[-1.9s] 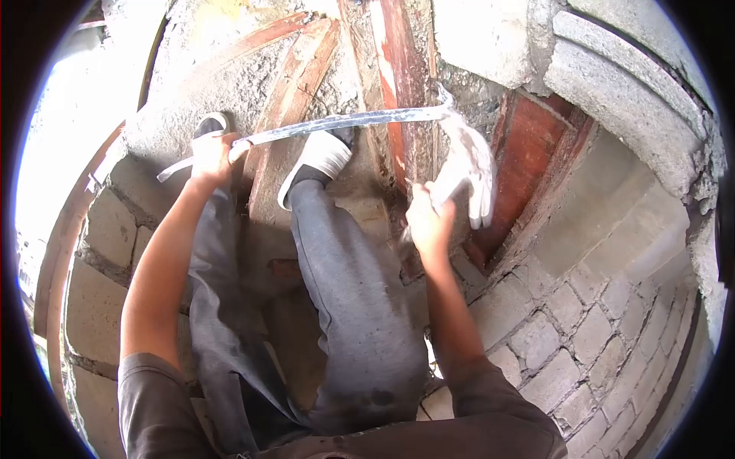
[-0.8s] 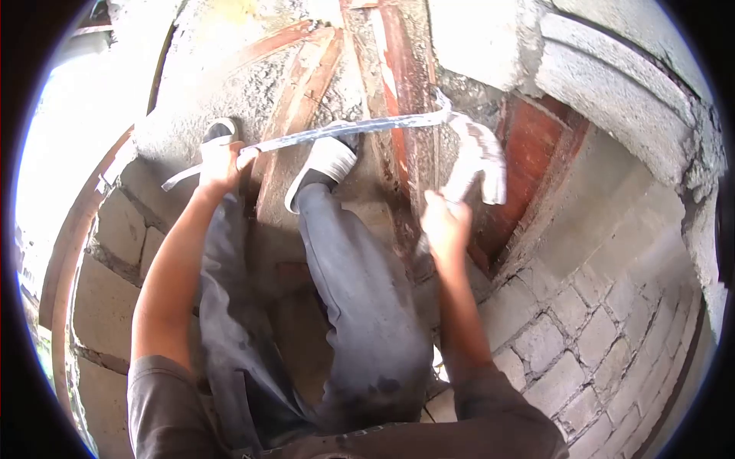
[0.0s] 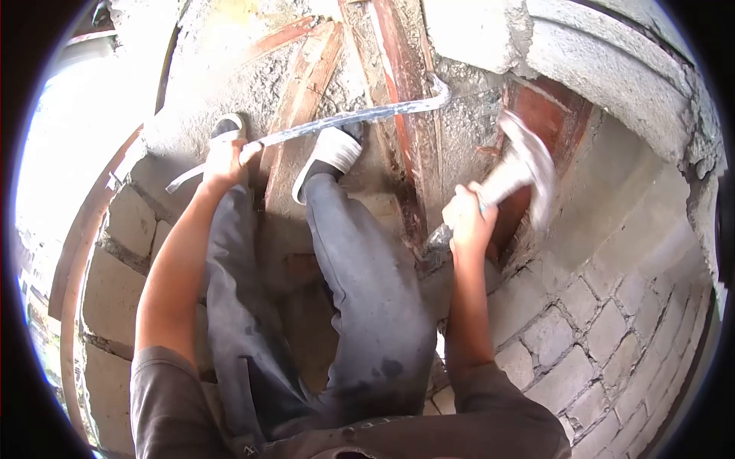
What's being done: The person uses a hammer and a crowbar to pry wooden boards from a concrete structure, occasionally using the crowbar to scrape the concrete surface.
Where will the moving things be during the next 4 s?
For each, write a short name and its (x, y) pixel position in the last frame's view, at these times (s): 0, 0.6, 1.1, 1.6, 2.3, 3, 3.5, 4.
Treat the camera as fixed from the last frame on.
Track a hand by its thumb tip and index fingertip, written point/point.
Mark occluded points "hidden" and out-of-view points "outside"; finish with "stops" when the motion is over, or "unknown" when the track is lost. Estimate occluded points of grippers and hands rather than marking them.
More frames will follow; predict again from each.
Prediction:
steel crowbar: (316, 125) (316, 124) (312, 125) (311, 125) (306, 140) (318, 141) (317, 130) (306, 182)
claw hammer: (501, 184) (459, 158) (447, 157) (455, 158) (386, 237) (336, 185) (344, 169) (336, 159)
left hand: (261, 145)/(245, 150) (255, 143)/(248, 138) (259, 142)/(246, 149) (255, 142)/(240, 148) (252, 166)/(240, 167) (260, 185)/(246, 182) (243, 169)/(235, 171) (276, 207)/(253, 229)
right hand: (460, 184)/(462, 192) (425, 174)/(427, 176) (430, 176)/(430, 175) (424, 177)/(427, 186) (413, 268)/(427, 259) (369, 217)/(381, 212) (372, 206)/(387, 200) (365, 198)/(381, 192)

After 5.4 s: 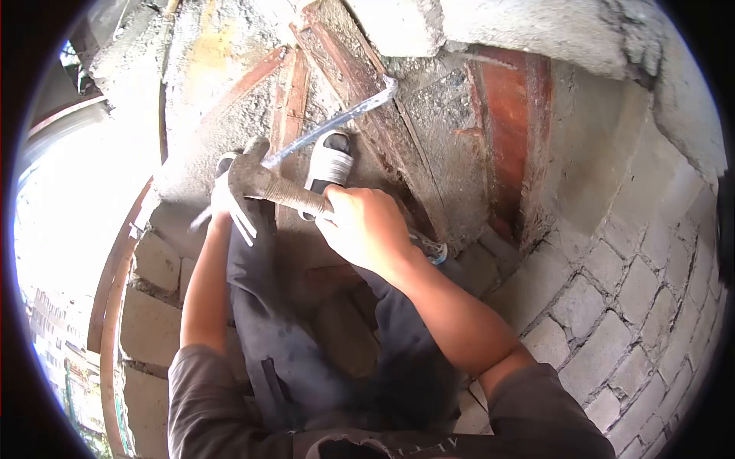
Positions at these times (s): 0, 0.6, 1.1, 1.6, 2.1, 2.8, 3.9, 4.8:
steel crowbar: (299, 143) (340, 170) (291, 154) (304, 161) (354, 185) (276, 150) (327, 145) (324, 206)
claw hammer: (293, 195) (235, 191) (231, 177) (263, 171) (236, 171) (311, 130) (249, 178) (325, 193)
left hand: (243, 179)/(245, 170) (291, 257)/(275, 273) (235, 192)/(235, 203) (252, 223)/(251, 229) (313, 274)/(314, 295) (223, 181)/(223, 196) (229, 189)/(227, 196) (287, 222)/(272, 229)
right hand: (325, 214)/(338, 207) (264, 217)/(286, 209) (262, 203)/(281, 194) (291, 198)/(311, 192) (264, 202)/(288, 194) (334, 159)/(349, 156) (276, 170)/(286, 169) (350, 201)/(351, 196)

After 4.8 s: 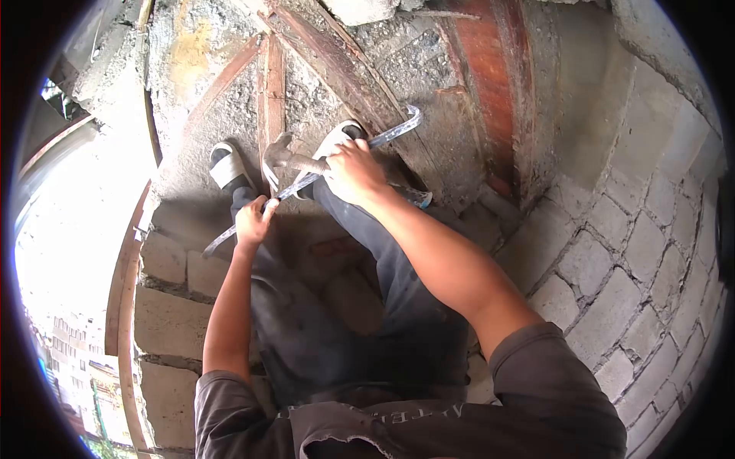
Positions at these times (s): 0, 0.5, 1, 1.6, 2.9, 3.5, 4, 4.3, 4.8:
steel crowbar: (310, 178) (310, 178) (309, 181) (319, 174) (322, 171) (444, 239) (565, 326) (565, 299) (569, 300)
claw hammer: (308, 164) (300, 170) (300, 168) (443, 157) (439, 180) (593, 264) (603, 405) (602, 383) (606, 384)
left hand: (277, 198)/(264, 208) (275, 202)/(265, 208) (279, 201)/(270, 205) (280, 200)/(269, 205) (279, 200)/(266, 207) (382, 239)/(345, 228) (523, 281)/(517, 254) (519, 243)/(520, 221) (522, 243)/(522, 220)
right hand: (332, 168)/(334, 164) (325, 172)/(326, 167) (322, 173)/(324, 165) (428, 172)/(432, 181) (421, 180)/(420, 190) (589, 260)/(579, 221) (618, 389)/(603, 383) (616, 362)/(601, 358) (618, 364)/(603, 359)

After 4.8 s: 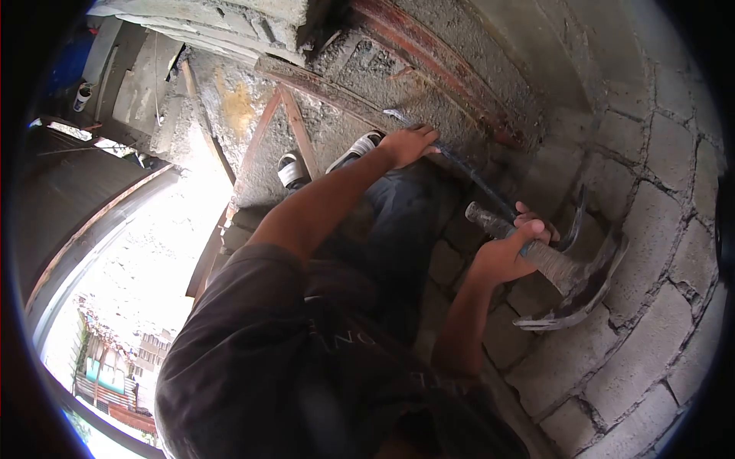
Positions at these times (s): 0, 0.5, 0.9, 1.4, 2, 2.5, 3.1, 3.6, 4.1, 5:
steel crowbar: (471, 173) (459, 171) (452, 164) (459, 164) (437, 195) (432, 195) (424, 208) (432, 201) (434, 196) (428, 192)
claw hammer: (547, 259) (537, 258) (521, 233) (551, 322) (562, 375) (580, 413) (525, 370) (500, 320) (545, 358) (561, 349)
left hand: (437, 150)/(436, 134) (428, 145)/(426, 130) (448, 155)/(447, 129) (485, 161)/(472, 159) (461, 188)/(444, 188) (454, 190)/(438, 189) (446, 202)/(427, 200) (454, 193)/(437, 192) (451, 189)/(439, 189) (450, 183)/(434, 183)
right hand: (542, 220)/(523, 222) (526, 215)/(508, 220) (502, 190)/(493, 199) (529, 294)/(528, 289) (536, 363)/(529, 368) (549, 378)/(548, 377) (476, 360)/(479, 355) (471, 334)/(483, 325) (505, 340)/(506, 341) (515, 344)/(521, 331)

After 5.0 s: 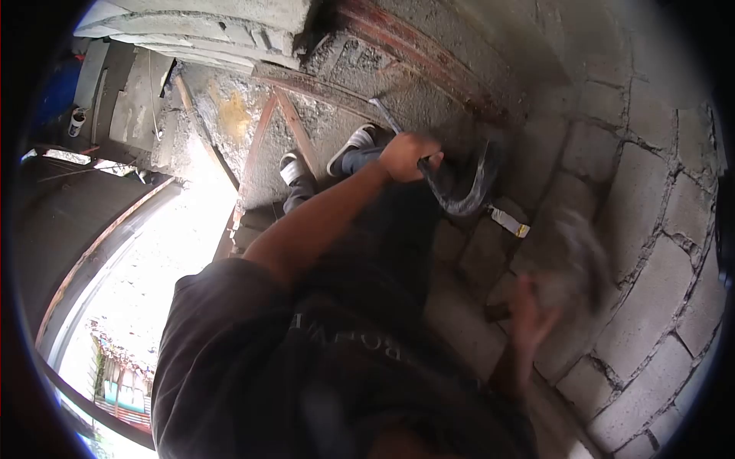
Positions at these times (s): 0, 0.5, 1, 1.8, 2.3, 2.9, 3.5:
steel crowbar: (421, 163) (413, 174) (412, 177) (410, 180) (407, 182) (401, 184) (454, 136)
claw hammer: (557, 287) (560, 312) (557, 346) (490, 299) (526, 318) (486, 288) (532, 167)
left hand: (439, 154)/(425, 155) (430, 164)/(417, 165) (429, 169)/(417, 168) (428, 170)/(416, 169) (424, 173)/(413, 173) (420, 175)/(407, 174) (461, 132)/(451, 131)
right hand: (514, 285)/(518, 275) (513, 291)/(516, 287) (498, 320)/(501, 303) (473, 297)/(475, 299) (489, 307)/(492, 299) (443, 273)/(450, 254) (500, 145)/(510, 136)

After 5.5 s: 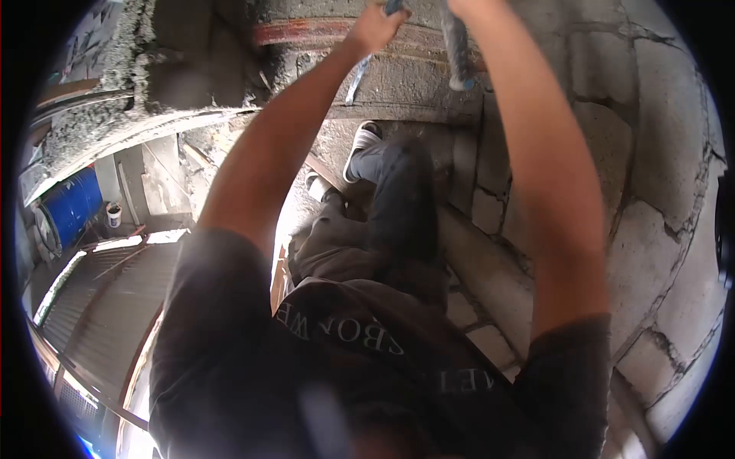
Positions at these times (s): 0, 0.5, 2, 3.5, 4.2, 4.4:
steel crowbar: hidden (334, 180) (306, 224) (308, 225) (326, 227) (320, 210)
claw hammer: hidden (303, 279) (450, 207) (445, 211) (443, 227) (446, 225)

